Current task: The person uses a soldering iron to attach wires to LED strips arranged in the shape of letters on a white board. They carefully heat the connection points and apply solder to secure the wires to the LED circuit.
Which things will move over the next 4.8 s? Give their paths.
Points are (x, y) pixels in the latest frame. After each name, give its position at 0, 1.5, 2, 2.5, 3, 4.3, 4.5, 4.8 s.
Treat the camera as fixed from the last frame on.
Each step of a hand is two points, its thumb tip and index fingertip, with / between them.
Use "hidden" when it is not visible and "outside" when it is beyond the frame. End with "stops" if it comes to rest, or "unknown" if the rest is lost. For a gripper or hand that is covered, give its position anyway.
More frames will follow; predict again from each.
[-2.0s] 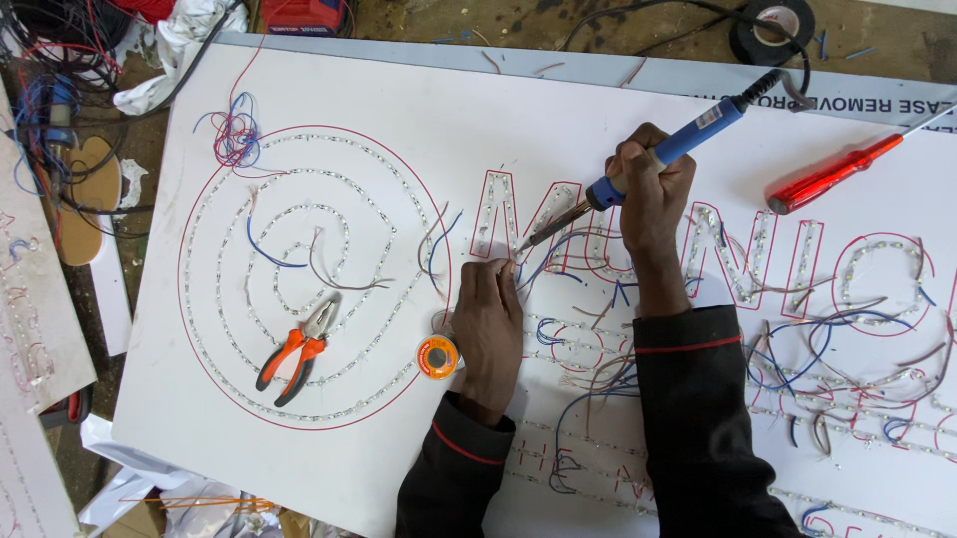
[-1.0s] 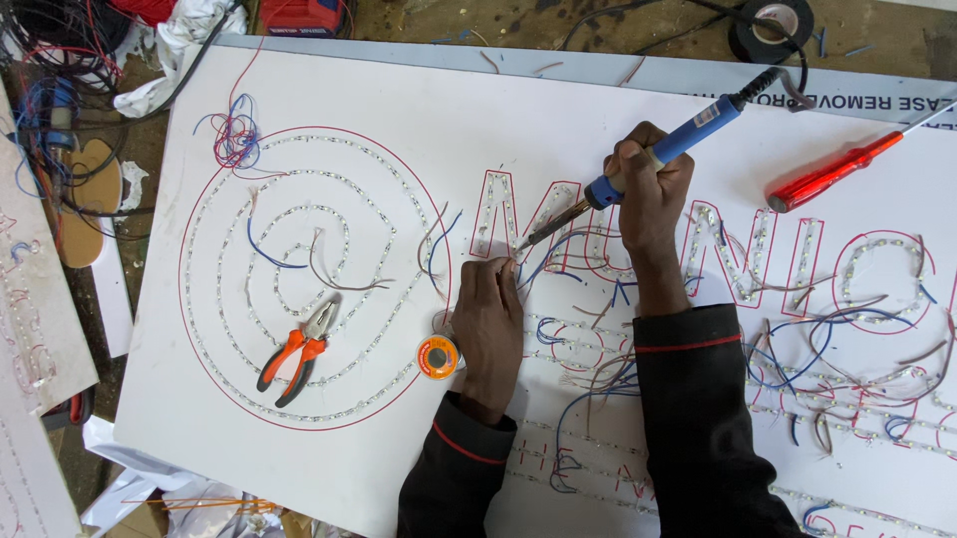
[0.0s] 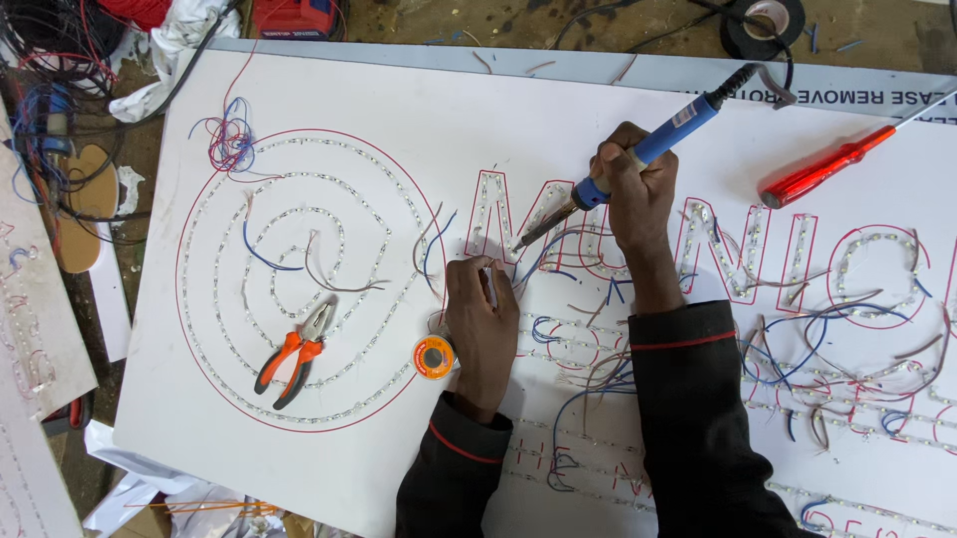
blue soldering iron: (616, 172) (674, 151) (675, 148) (674, 150) (674, 151) (625, 161) stops
left hand: (496, 268)/(488, 259) (503, 259)/(495, 247) (500, 256)/(502, 241) (504, 253)/(501, 241) (501, 265)/(508, 247) (500, 270)/(499, 262) stops
right hand: (605, 136)/(598, 172) (693, 111)/(665, 143) (697, 111)/(670, 141) (699, 110)/(670, 140) (699, 107)/(669, 140) (623, 124)/(612, 150) stops

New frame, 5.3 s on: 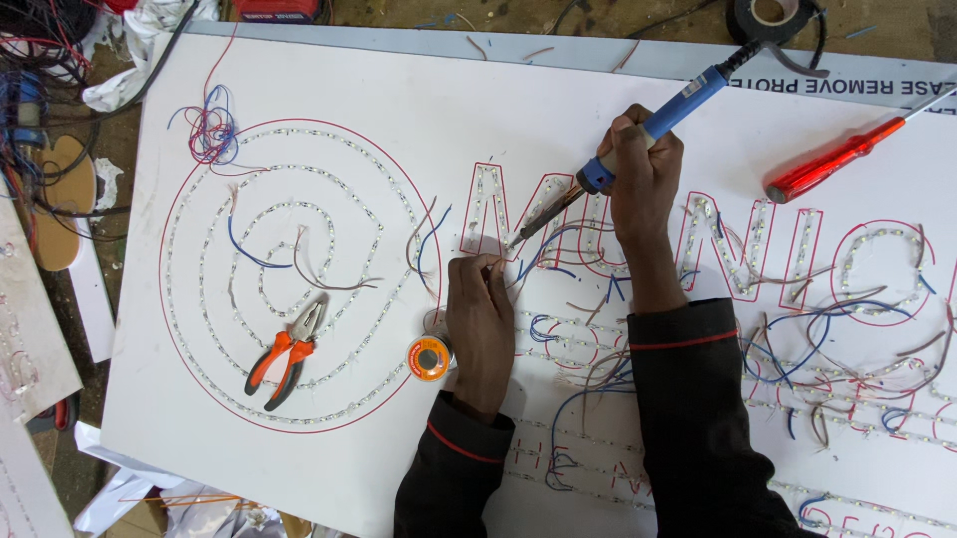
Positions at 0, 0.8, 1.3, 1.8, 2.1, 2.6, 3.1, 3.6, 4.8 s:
blue soldering iron: (622, 151) (622, 151) (626, 152) (623, 153) (621, 153) (621, 153) (620, 155) (621, 159) (667, 142)
right hand: (623, 113)/(609, 146) (619, 118)/(607, 151) (622, 117)/(610, 146) (619, 118)/(609, 148) (621, 118)/(608, 149) (618, 119)/(607, 150) (616, 116)/(607, 152) (610, 123)/(605, 156) (682, 108)/(665, 137)

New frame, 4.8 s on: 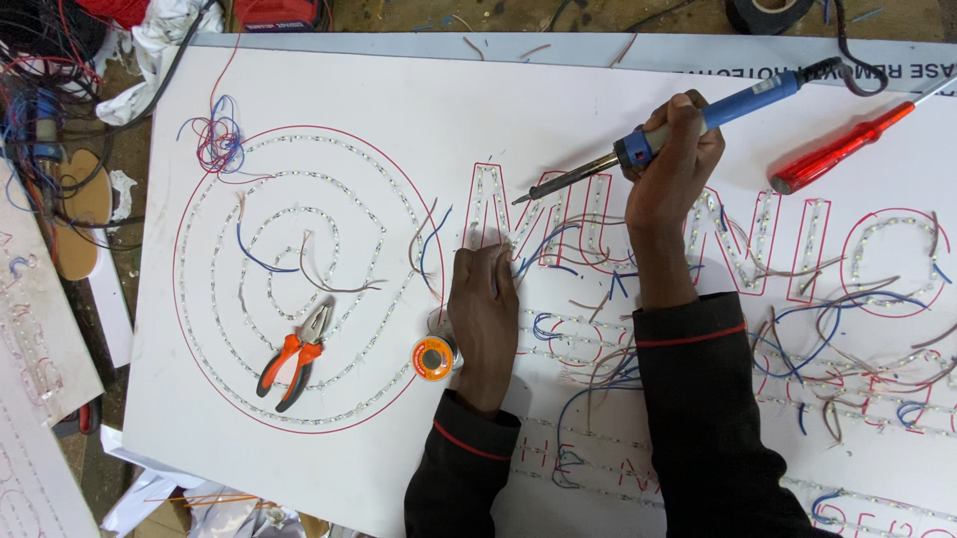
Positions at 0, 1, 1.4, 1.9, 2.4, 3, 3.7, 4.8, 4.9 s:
blue soldering iron: (665, 136) (661, 138) (645, 139) (624, 146) stops
left hand: (502, 258)/(506, 247) (503, 258)/(504, 250) (490, 267)/(476, 247) (493, 266)/(496, 265) (495, 269)/(500, 266) (497, 268)/(501, 265) (497, 264)/(498, 256) stops
right hand: (679, 101)/(663, 131) (673, 104)/(658, 137) (652, 103)/(634, 139) (621, 114)/(606, 149) (617, 117)/(609, 149) (618, 115)/(605, 151) (619, 107)/(608, 135) stops

